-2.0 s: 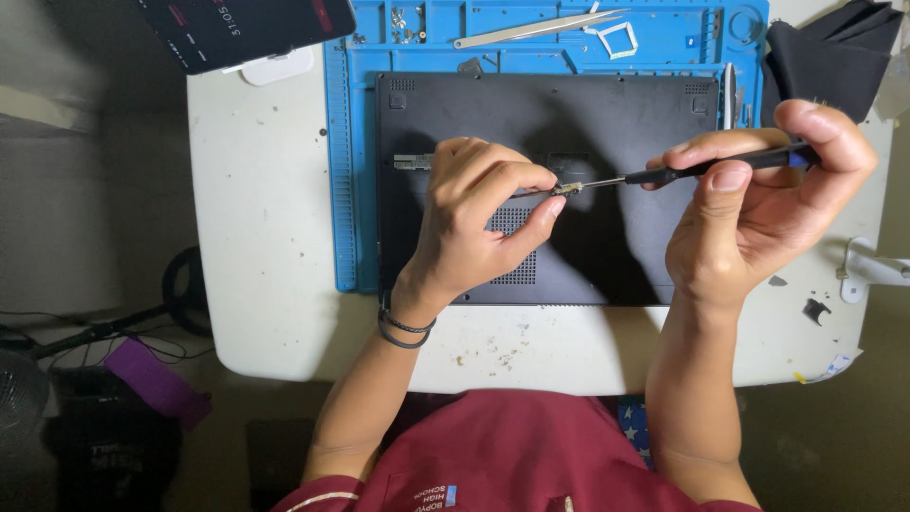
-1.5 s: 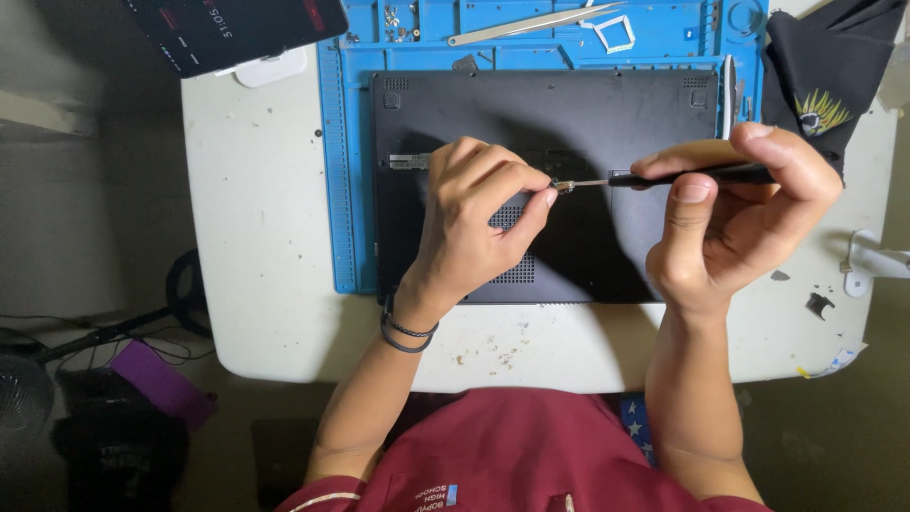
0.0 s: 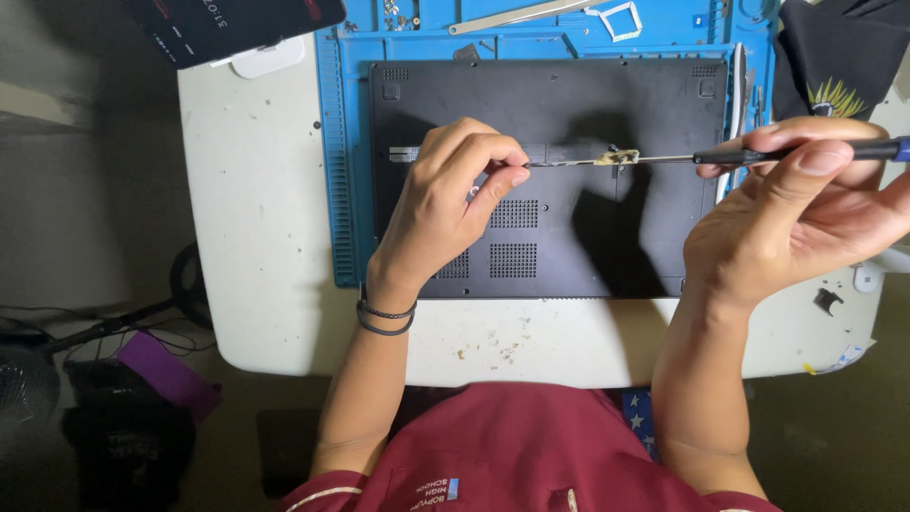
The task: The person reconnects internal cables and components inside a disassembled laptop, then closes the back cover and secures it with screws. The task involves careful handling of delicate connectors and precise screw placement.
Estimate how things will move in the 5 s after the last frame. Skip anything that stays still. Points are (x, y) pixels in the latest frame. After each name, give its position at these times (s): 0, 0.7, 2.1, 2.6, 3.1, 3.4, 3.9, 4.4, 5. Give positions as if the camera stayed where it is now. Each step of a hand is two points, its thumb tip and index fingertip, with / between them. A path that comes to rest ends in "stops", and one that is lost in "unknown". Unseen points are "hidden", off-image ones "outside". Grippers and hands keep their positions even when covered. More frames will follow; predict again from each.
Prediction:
black precision screwdriver with blue cap: (725, 156) (708, 160) (700, 173) (569, 257) (482, 299) (470, 289) (451, 296) (480, 302) (468, 292)
left hand: (520, 164)/(514, 168) (499, 194)/(486, 200) (498, 192)/(488, 201) (463, 172)/(455, 182) (465, 180)/(458, 186) (455, 167)/(454, 171) (475, 171)/(461, 158) (470, 166)/(458, 152) (455, 150)/(439, 138)
right hand: (839, 151)/(904, 124) (818, 141)/(847, 127) (817, 167)/(867, 142) (584, 257)/(607, 235) (505, 312)/(492, 290) (471, 322)/(474, 268) (443, 309)/(455, 281) (510, 327)/(486, 291) (465, 305)/(482, 275)

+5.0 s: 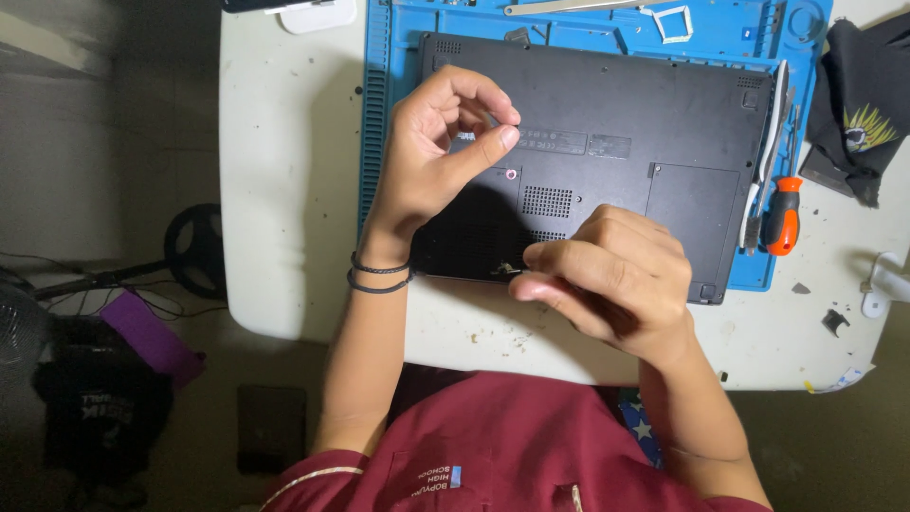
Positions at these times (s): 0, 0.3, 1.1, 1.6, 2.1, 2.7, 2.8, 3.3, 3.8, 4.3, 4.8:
black precision screwdriver with blue cap: (519, 270) (511, 277) (743, 187) (733, 182) (736, 184) (774, 275) (757, 278) (694, 293) (712, 292) (715, 268) (731, 301)
left hand: (515, 129)/(502, 114) (513, 128)/(500, 116) (535, 128)/(526, 108) (538, 133)/(530, 112) (544, 140)/(536, 118) (614, 228)/(622, 203) (620, 238)/(632, 214) (654, 296)/(662, 265) (709, 313)/(705, 282) (716, 295)/(710, 258) (703, 303)/(721, 294)
right hand: (514, 283)/(536, 254) (514, 302)/(512, 291) (856, 224)/outside (837, 218)/(909, 215) (838, 217)/outside (861, 277)/(883, 254) (826, 282)/(834, 254) (724, 296)/(716, 286) (753, 316)/(701, 281) (700, 279)/(717, 253) (745, 308)/(738, 282)

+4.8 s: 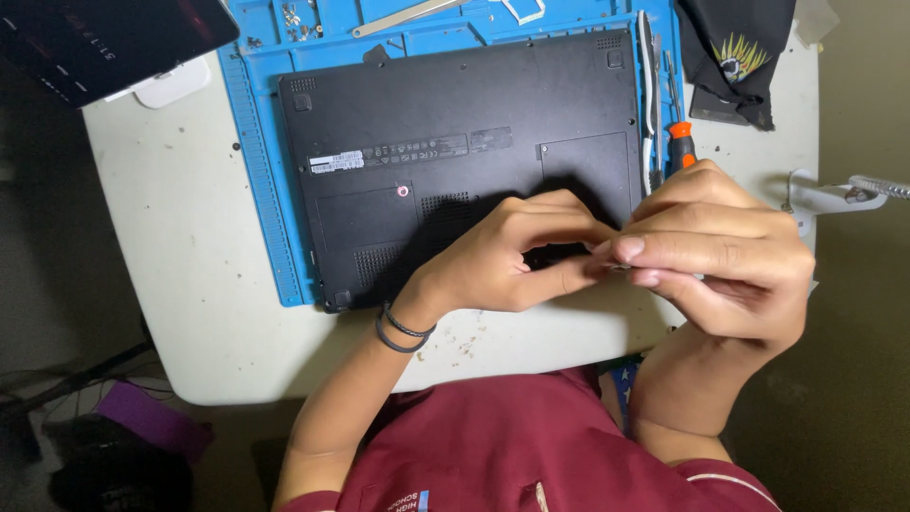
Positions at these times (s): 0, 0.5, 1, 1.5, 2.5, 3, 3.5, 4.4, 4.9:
black precision screwdriver with blue cap: (620, 266) (595, 260) (622, 260) (605, 264) (601, 264) (616, 260) (663, 242) (681, 205) (619, 94)
left hand: (606, 270)/(620, 257) (558, 218)/(589, 201) (414, 153)/(437, 148) (417, 157)/(439, 155) (431, 168)/(452, 169) (432, 171)/(453, 172) (437, 174)/(455, 175) (525, 226)/(538, 222) (423, 169)/(405, 128)
right hand: (635, 269)/(621, 246) (594, 253)/(636, 237) (636, 261)/(619, 245) (608, 264)/(622, 261) (642, 277)/(614, 272) (620, 263)/(621, 241) (682, 227)/(717, 215) (782, 204)/(836, 158) (693, 78)/(757, 42)

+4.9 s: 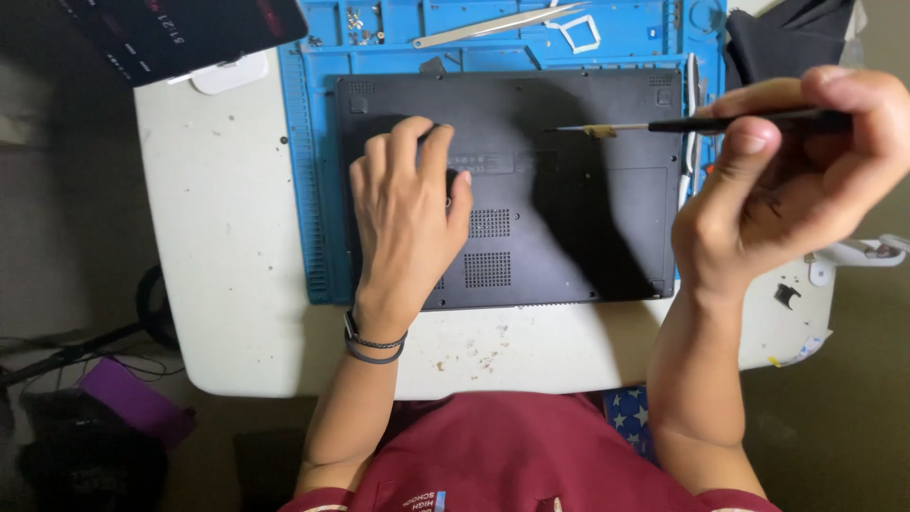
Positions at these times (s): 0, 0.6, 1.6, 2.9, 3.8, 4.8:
black precision screwdriver with blue cap: (682, 125) (487, 31) (444, 34) (455, 49) (551, 118) (668, 171)
left hand: (460, 176)/(448, 134) (461, 175)/(433, 115) (463, 176)/(435, 117) (466, 175)/(439, 115) (453, 155)/(461, 138) (474, 173)/(474, 171)
right hand: (761, 118)/(825, 91) outside outside (469, 22)/outside (629, 85)/(658, 42) (798, 155)/(838, 133)

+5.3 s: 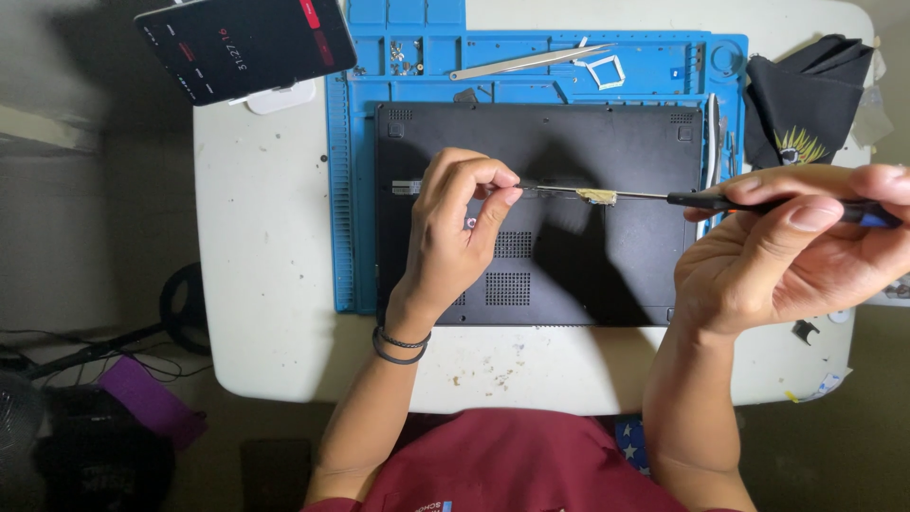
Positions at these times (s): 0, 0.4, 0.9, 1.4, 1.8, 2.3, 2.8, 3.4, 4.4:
black precision screwdriver with blue cap: (698, 201) (739, 170) (717, 97) (685, 76) (690, 65) (703, 65) (687, 81) (725, 101) (641, 201)
left hand: (508, 185)/(508, 185) (553, 216)/(530, 150) (537, 232)/(529, 188) (536, 232)/(528, 191) (535, 233)/(527, 192) (532, 232)/(527, 192) (536, 232)/(530, 192) (549, 212)/(542, 174) (533, 210)/(539, 214)
right hand: (831, 201)/(873, 180) (845, 170)/(894, 149) (775, 67)/(798, 45) (703, 19)/(740, 23) (749, 39)/(734, 2) (699, 40)/outside (737, 69)/(737, 10) (788, 67)/(825, 57) (711, 180)/(739, 176)

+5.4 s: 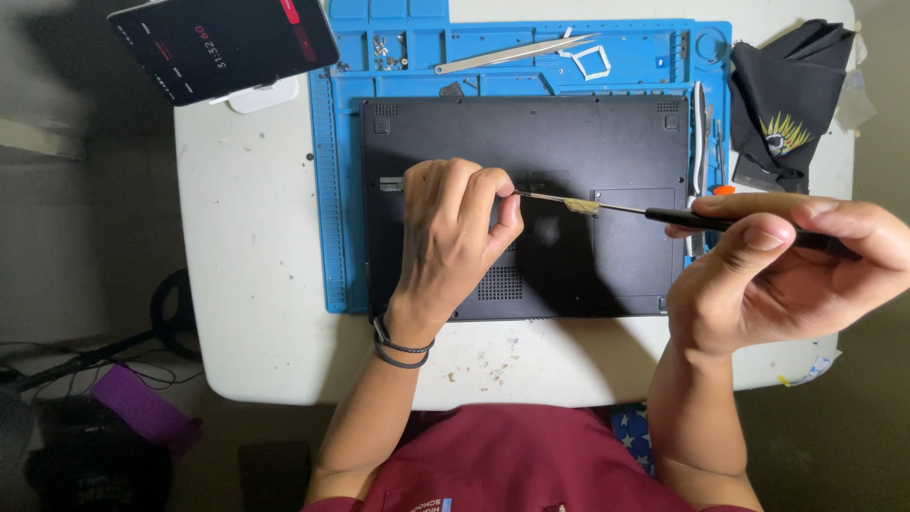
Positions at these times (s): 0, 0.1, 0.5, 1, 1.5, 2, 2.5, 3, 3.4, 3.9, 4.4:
black precision screwdriver with blue cap: (675, 218) (670, 220) (626, 233) (835, 208) (801, 180) (780, 164) (774, 174) (787, 168) (837, 170) (811, 86) (814, 98)
left hand: (501, 187)/(499, 195) (497, 187)/(497, 197) (499, 184)/(497, 198) (529, 211)/(521, 229) (530, 220)/(528, 218) (526, 217)/(526, 212) (519, 217)/(524, 212) (518, 217)/(525, 212) (518, 219)/(523, 214) (517, 219)/(522, 213) (519, 214)/(532, 198)
right hand: (784, 218)/(821, 219) (775, 221)/(805, 225) (677, 255)/(703, 250) outside (865, 165)/(902, 149) (826, 138)/(848, 108) (820, 126)/(850, 139) (844, 145)/outside outside (887, 70)/outside outside

